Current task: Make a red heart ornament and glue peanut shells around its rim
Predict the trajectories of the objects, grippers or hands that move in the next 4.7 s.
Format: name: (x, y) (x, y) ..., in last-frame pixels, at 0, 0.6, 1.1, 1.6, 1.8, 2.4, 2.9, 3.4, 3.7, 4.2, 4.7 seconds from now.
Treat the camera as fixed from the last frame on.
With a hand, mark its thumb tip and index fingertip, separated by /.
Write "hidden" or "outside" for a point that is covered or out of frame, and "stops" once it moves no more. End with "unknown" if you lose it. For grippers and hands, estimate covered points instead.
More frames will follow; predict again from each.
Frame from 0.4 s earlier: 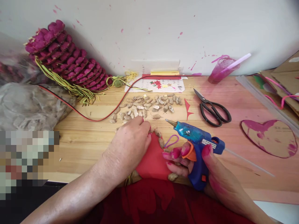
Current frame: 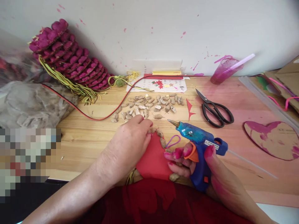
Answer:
left hand: (146, 132)/(150, 130) (146, 131)/(149, 133) (147, 129)/(149, 133) (143, 130)/(150, 127) (137, 137)/(151, 127) (143, 141)/(155, 132) (144, 140)/(155, 132) (143, 139)/(155, 132) (144, 139)/(156, 132) (142, 140)/(155, 132) (141, 135)/(151, 129)
right hand: (206, 146)/(187, 149) (206, 145)/(186, 150) (204, 146)/(186, 152) (208, 146)/(188, 152) (206, 145)/(187, 152) (207, 145)/(184, 149) (204, 144)/(182, 148) (203, 144)/(183, 147) (204, 144)/(183, 145) (205, 145)/(183, 148) (206, 143)/(180, 148)

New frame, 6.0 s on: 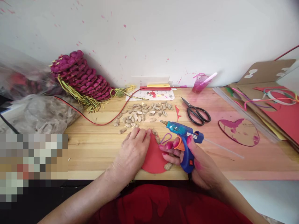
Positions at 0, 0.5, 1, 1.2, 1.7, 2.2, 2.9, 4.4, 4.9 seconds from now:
left hand: (145, 141)/(150, 132) (146, 141)/(149, 131) (145, 141)/(150, 130) (146, 141)/(150, 130) (146, 140)/(150, 130) (146, 140)/(150, 131) (146, 140)/(150, 132) (137, 140)/(147, 126) (137, 152)/(144, 131)

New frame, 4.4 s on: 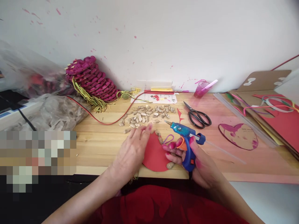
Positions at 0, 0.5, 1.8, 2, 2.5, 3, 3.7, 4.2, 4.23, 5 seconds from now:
blue hot glue gun: (188, 134) (192, 136) (196, 130) stops
red paper heart ornament with tassel: (155, 153) (156, 150) (160, 151) (157, 147) stops
peanut shell: hidden (156, 129) hidden hidden hidden (165, 130) stops
left hand: (142, 139)/(151, 126) (141, 151)/(149, 131) (158, 144)/(167, 133) (158, 145)/(168, 133) (159, 144)/(168, 133) (147, 114)/(144, 117) (143, 111)/(144, 113) (155, 113)/(158, 116) (155, 113)/(158, 116) (151, 110)/(153, 112)
right hand: (188, 136)/(174, 140) (189, 138)/(176, 141) (190, 131)/(180, 136) (190, 130)/(180, 136) (191, 131)/(182, 137) stops

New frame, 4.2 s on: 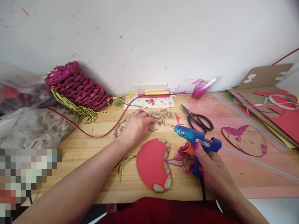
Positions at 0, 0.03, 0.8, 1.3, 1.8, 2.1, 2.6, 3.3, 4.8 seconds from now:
left hand: (151, 121)/(154, 124) (150, 120)/(154, 124) (145, 118)/(148, 120) (146, 118)/(149, 121) (150, 117)/(151, 118) (159, 116)/(158, 116) (158, 116)/(157, 116) (157, 116)/(155, 116) (153, 141)/(150, 141)
right hand: (194, 142)/(184, 152) (194, 142)/(184, 153) (194, 142)/(184, 150) (194, 142)/(184, 150) (195, 141)/(185, 150) (197, 141)/(186, 150) (197, 141)/(186, 150) (196, 141)/(186, 149) (197, 139)/(178, 135)

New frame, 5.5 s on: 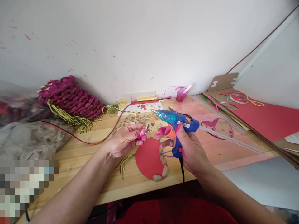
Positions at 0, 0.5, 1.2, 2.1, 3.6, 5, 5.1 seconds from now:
blue hot glue gun: (178, 121) (188, 131) (180, 120) (169, 108) (169, 111) (183, 131) (182, 131)
peanut shell: (147, 129) (107, 155) (135, 138) (152, 123) (144, 117) (149, 126) (149, 126)
left hand: (147, 131)/(145, 132) (103, 157)/(105, 158) (134, 142)/(132, 143) (154, 125)/(152, 126) (145, 120)/(143, 121) (147, 128)/(145, 129) (147, 128)/(145, 129)
right hand: (176, 124)/(164, 128) (185, 132)/(178, 138) (175, 121)/(170, 130) (155, 122)/(157, 120) (162, 122)/(163, 119) (178, 139)/(181, 157) (178, 139)/(181, 157)

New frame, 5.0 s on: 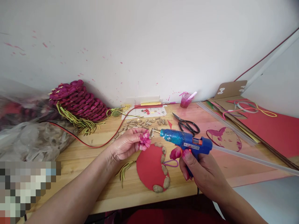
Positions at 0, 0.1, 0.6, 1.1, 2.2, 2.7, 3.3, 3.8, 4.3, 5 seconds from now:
blue hot glue gun: (187, 141) (187, 141) (186, 141) (187, 140) (190, 141) (183, 148) (183, 148) (183, 148) (182, 147) (182, 133)
peanut shell: (152, 133) (152, 133) (152, 133) (152, 133) (151, 132) (150, 131) (150, 131) (150, 131) (150, 130) (153, 146)
left hand: (150, 135)/(148, 136) (150, 136)/(148, 136) (151, 136)/(147, 137) (150, 136)/(148, 137) (149, 135)/(147, 135) (148, 133)/(146, 134) (148, 134)/(146, 134) (148, 133)/(145, 135) (148, 134)/(145, 135) (146, 148)/(147, 149)
right hand: (182, 150)/(185, 170) (182, 150)/(185, 170) (181, 148)/(184, 168) (182, 148)/(185, 169) (184, 149)/(184, 168) (178, 157)/(178, 171) (178, 157)/(179, 173) (179, 155)/(183, 176) (178, 155)/(180, 172) (180, 134)/(174, 143)

